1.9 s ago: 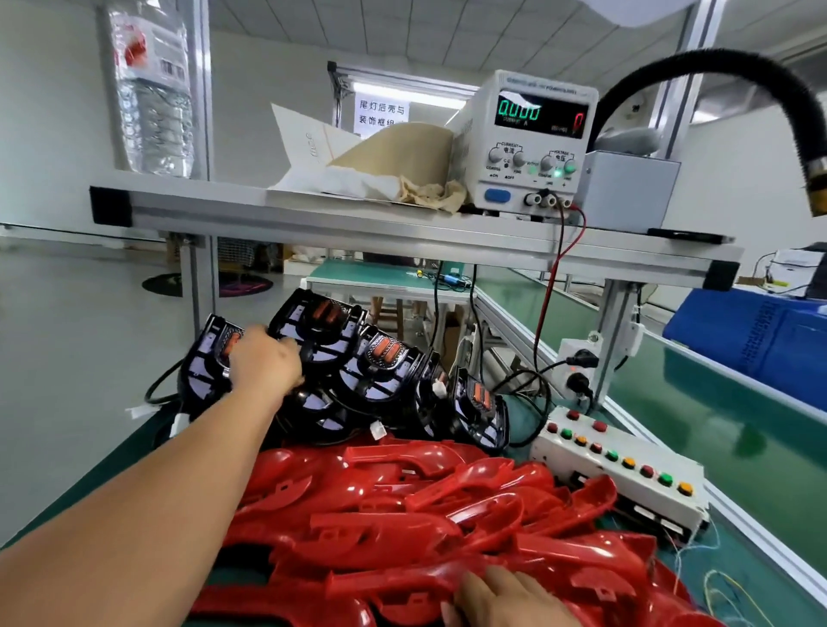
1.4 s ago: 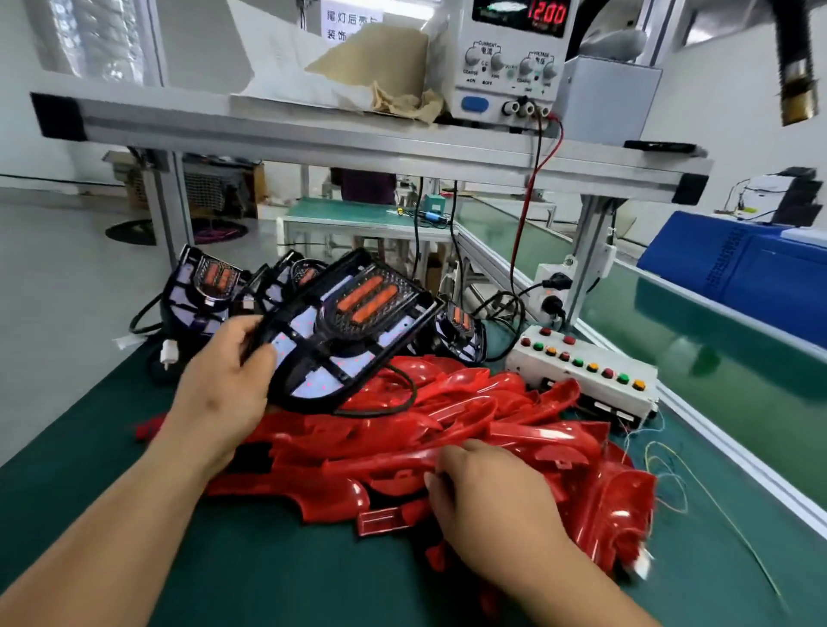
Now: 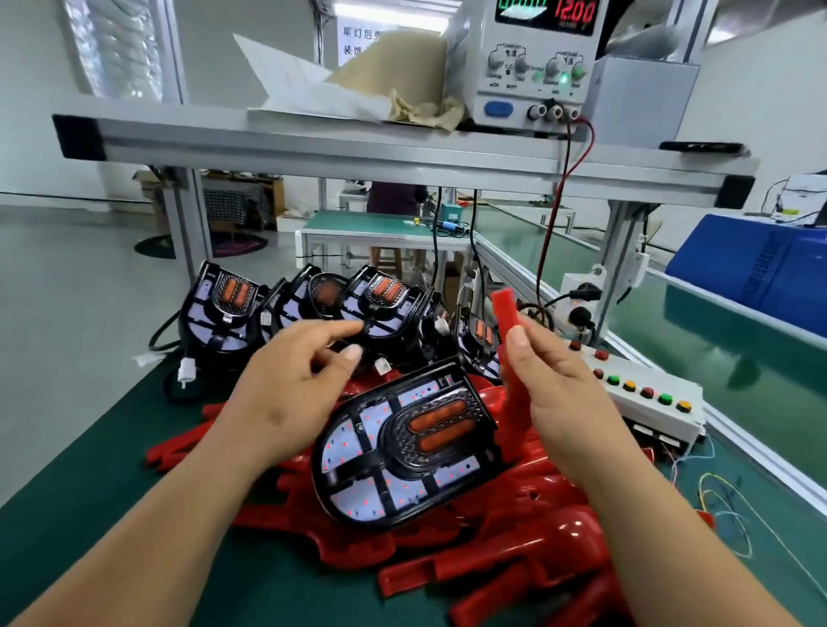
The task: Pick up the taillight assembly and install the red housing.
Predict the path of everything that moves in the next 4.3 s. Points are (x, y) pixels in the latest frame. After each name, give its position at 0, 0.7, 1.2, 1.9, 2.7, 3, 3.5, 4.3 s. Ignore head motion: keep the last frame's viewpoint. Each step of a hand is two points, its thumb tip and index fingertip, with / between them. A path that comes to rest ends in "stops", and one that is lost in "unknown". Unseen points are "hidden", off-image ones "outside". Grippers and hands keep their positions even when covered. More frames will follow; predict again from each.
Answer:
black taillight assembly: (407, 446) (412, 445) (382, 345) (392, 367) (416, 418) stops
red plastic housing piece: (514, 381) (522, 339) (545, 328) (441, 341) (435, 383) (427, 377) stops
left hand: (361, 340)/(369, 311) (458, 423)/(439, 353) (355, 293)/(375, 290) (360, 361)/(380, 342) (386, 361)/(373, 302) (395, 353)/(370, 334) (377, 366)/(364, 336) (374, 365)/(378, 346)
right hand: (509, 331)/(486, 302) (522, 361)/(526, 350) (552, 360)/(548, 339) (462, 374)/(464, 347) (454, 409)/(465, 353) (452, 406)/(483, 352) (479, 388)/(482, 364) (488, 379)/(473, 365)

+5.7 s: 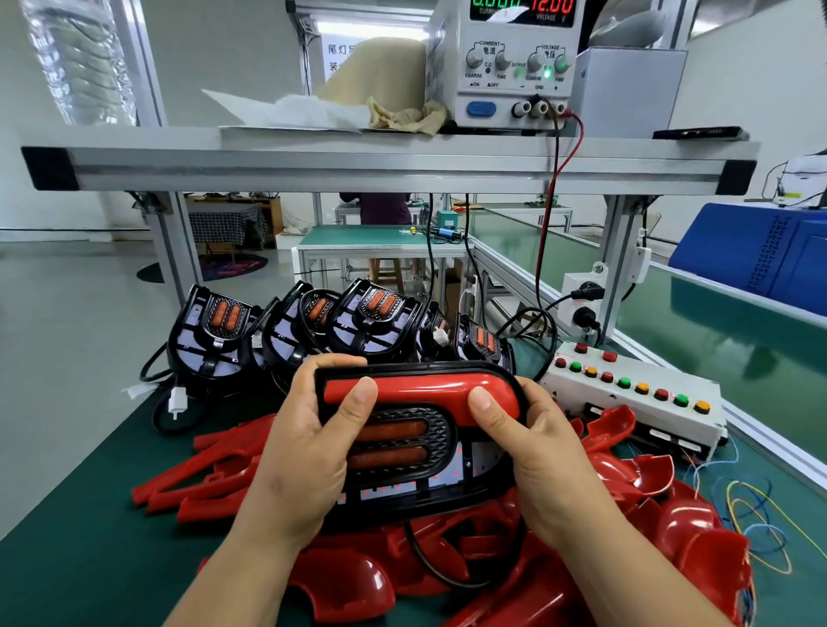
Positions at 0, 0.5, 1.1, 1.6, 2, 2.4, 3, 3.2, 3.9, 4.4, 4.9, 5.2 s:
black taillight assembly: (413, 442) (417, 444) (414, 425) (401, 374) (320, 367) (312, 363) (389, 385) (395, 392) (395, 389) (392, 385) (398, 389) (399, 396)
red plastic housing piece: (424, 390) (425, 392) (422, 369) (412, 324) (314, 316) (301, 317) (395, 333) (402, 341) (398, 335) (391, 330) (399, 337) (399, 346)
red plastic housing piece: (323, 575) (323, 575) (323, 575) (323, 575) (304, 576) (315, 571) (430, 430) (417, 438) (415, 431) (414, 423) stops
left hand: (371, 387)/(370, 363) (377, 387)/(373, 371) (334, 355)/(366, 344) (338, 365)/(372, 357) (259, 375)/(296, 362) (242, 374)/(300, 367) (298, 375)/(359, 369) (311, 378)/(358, 373) (377, 437)/(363, 371) (364, 442)/(356, 370) (377, 453)/(363, 377) (363, 419)/(368, 388)
right hand: (464, 390)/(469, 375) (478, 393)/(466, 381) (484, 379)/(473, 364) (486, 354)/(474, 328) (361, 621)/(333, 621) (345, 597)/(318, 584) (501, 387)/(490, 385) (486, 392)/(476, 392) (491, 391)/(481, 378) (459, 417)/(460, 375) (473, 418)/(454, 399) (479, 402)/(463, 408)

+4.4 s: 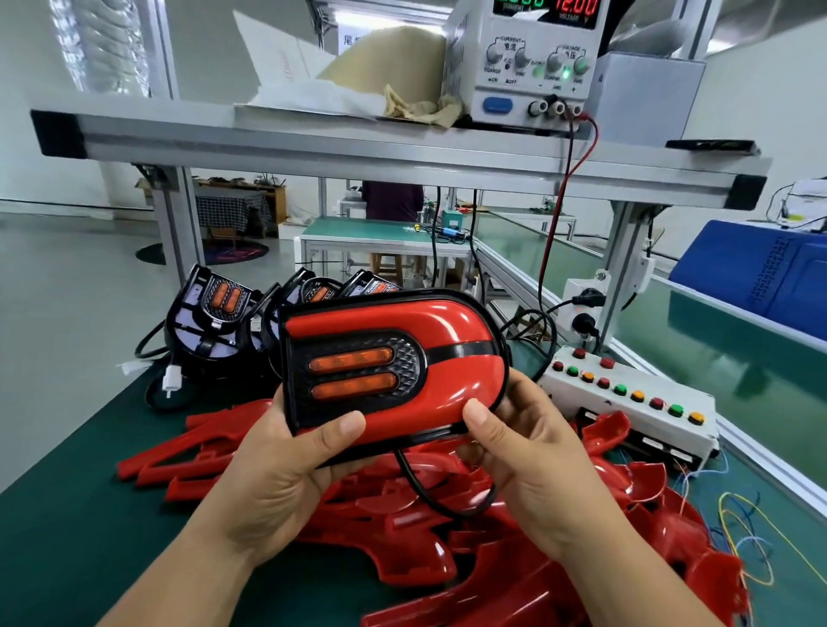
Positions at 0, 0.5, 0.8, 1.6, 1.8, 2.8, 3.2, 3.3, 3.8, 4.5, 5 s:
black taillight assembly: (392, 374) (398, 377) (399, 384) (394, 387) (393, 388) (390, 384) (394, 385) (394, 385) (392, 390) (406, 384) (415, 386)
red plastic housing piece: (394, 318) (402, 326) (402, 334) (398, 340) (398, 339) (397, 333) (398, 335) (398, 336) (398, 343) (418, 331) (422, 335)
red plastic housing piece: (411, 412) (414, 418) (416, 413) (409, 426) (409, 429) (406, 431) (410, 422) (409, 422) (406, 424) (422, 436) (428, 434)
left hand: (360, 428)/(356, 357) (373, 439)/(363, 364) (362, 404)/(367, 375) (374, 420)/(357, 369) (366, 432)/(359, 369) (372, 451)/(359, 361) (360, 434)/(361, 366) (362, 432)/(362, 368) (370, 439)/(359, 372) (386, 445)/(360, 356) (387, 434)/(373, 363)
right hand: (458, 408)/(460, 368) (471, 411)/(453, 392) (479, 395)/(461, 401) (450, 421)/(480, 386) (442, 436)/(477, 396) (438, 452)/(450, 379) (450, 424)/(492, 356) (459, 423)/(484, 378) (456, 424)/(480, 381) (483, 406)/(456, 389) (487, 398)/(465, 379)

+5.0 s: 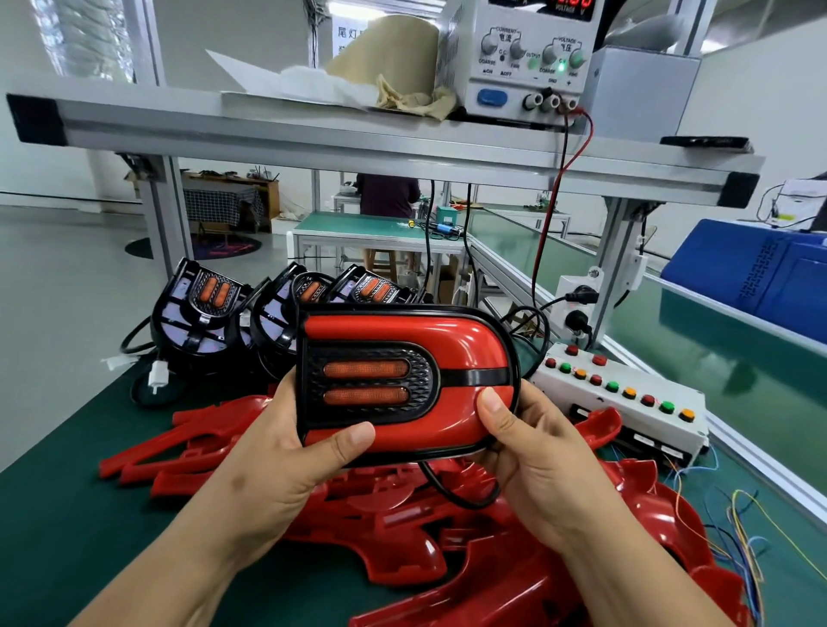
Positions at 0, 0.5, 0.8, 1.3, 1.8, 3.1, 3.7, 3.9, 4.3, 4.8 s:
black taillight assembly: (406, 383) (401, 375) (411, 366) (416, 360) (404, 368) (407, 364) (411, 360) (411, 354) (418, 349) (412, 355)
red plastic housing piece: (413, 331) (411, 322) (422, 314) (425, 311) (416, 319) (421, 314) (428, 311) (430, 309) (440, 303) (433, 305)
red plastic housing piece: (419, 432) (411, 424) (420, 418) (430, 405) (409, 418) (411, 414) (411, 411) (417, 403) (419, 400) (409, 413)
left hand: (376, 432)/(363, 359) (361, 424)/(347, 356) (328, 406)/(351, 358) (338, 401)/(366, 363) (367, 424)/(342, 343) (355, 406)/(352, 341) (343, 392)/(362, 363) (350, 385)/(369, 354) (390, 412)/(363, 342) (419, 417)/(386, 349)
right hand: (479, 395)/(457, 376) (493, 384)/(453, 383) (503, 382)/(466, 378) (516, 370)/(465, 375) (489, 386)/(462, 384) (494, 385)/(457, 388) (494, 385)/(461, 387) (510, 368)/(456, 378) (458, 409)/(446, 376) (453, 414)/(443, 371)

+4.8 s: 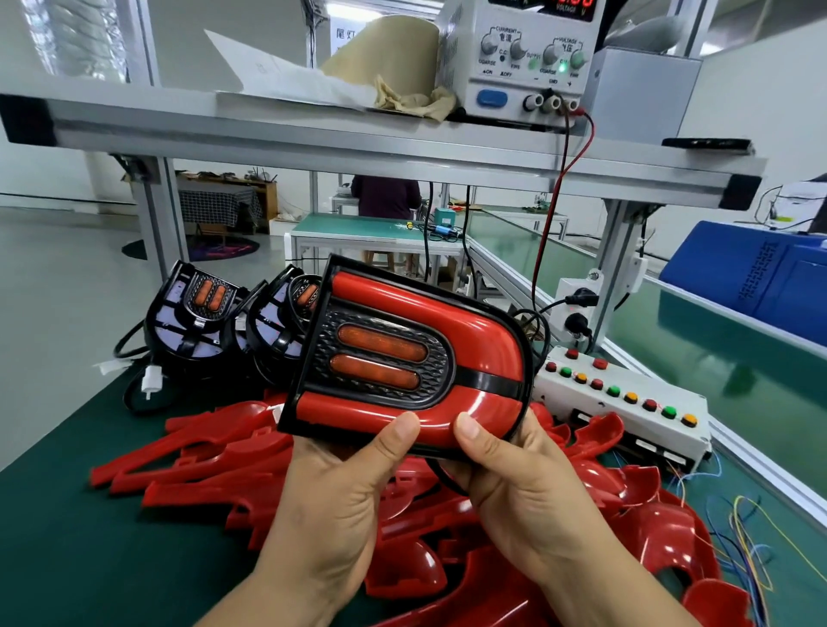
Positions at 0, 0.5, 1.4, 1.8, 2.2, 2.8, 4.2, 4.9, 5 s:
black taillight assembly: (411, 362) (407, 358) (391, 355) (386, 358) (376, 361) (383, 362) (364, 371) stops
red plastic housing piece: (433, 310) (432, 311) (419, 313) (414, 315) (414, 328) (421, 331) (395, 330) stops
red plastic housing piece: (408, 421) (398, 421) (386, 410) (375, 401) (379, 401) (387, 447) (366, 424) (366, 417) (365, 416)
left hand: (418, 426)/(384, 355) (414, 432)/(379, 352) (441, 443)/(376, 365) (419, 433)/(367, 358) (422, 438)/(367, 371) (404, 467)/(414, 425) (388, 441)/(380, 379) (386, 444)/(378, 375) (385, 437)/(379, 373)
right hand: (453, 423)/(443, 378) (476, 399)/(435, 379) (507, 373)/(427, 381) (473, 387)/(433, 396) (426, 435)/(439, 419) (460, 406)/(447, 405) (415, 457)/(450, 404) (424, 456)/(430, 393) (424, 454)/(429, 391)

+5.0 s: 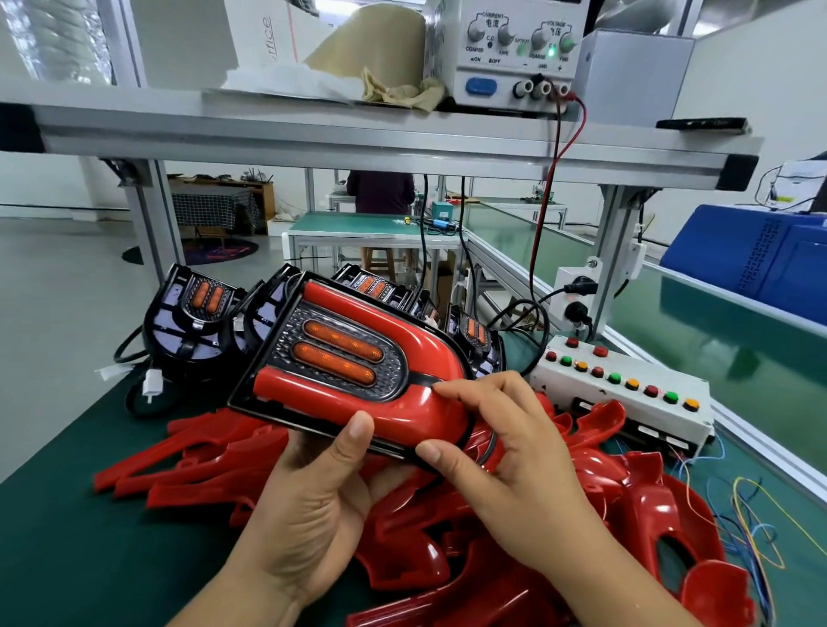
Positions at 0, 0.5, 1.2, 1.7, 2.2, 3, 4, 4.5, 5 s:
black taillight assembly: (358, 367) (353, 371) (362, 374) (370, 374) (372, 374) (399, 367) (408, 376) (404, 376) (403, 396)
red plastic housing piece: (390, 324) (386, 324) (388, 328) (400, 328) (402, 328) (422, 322) (426, 326) (423, 327) (412, 340)
red plastic housing piece: (362, 411) (348, 439) (354, 445) (360, 437) (362, 436) (396, 424) (407, 427) (405, 424) (414, 446)
left hand: (381, 431)/(375, 368) (394, 443)/(385, 379) (405, 452)/(392, 376) (412, 447)/(401, 387) (410, 439)/(394, 383) (361, 419)/(377, 377) (344, 412)/(365, 374) (338, 402)/(354, 362) (380, 480)/(364, 378)
right hand: (422, 446)/(426, 384) (427, 437)/(441, 401) (444, 427)/(431, 371) (444, 421)/(422, 384) (441, 420)/(430, 382) (440, 423)/(446, 366) (453, 420)/(454, 365) (492, 385)/(452, 364) (467, 410)/(461, 355)

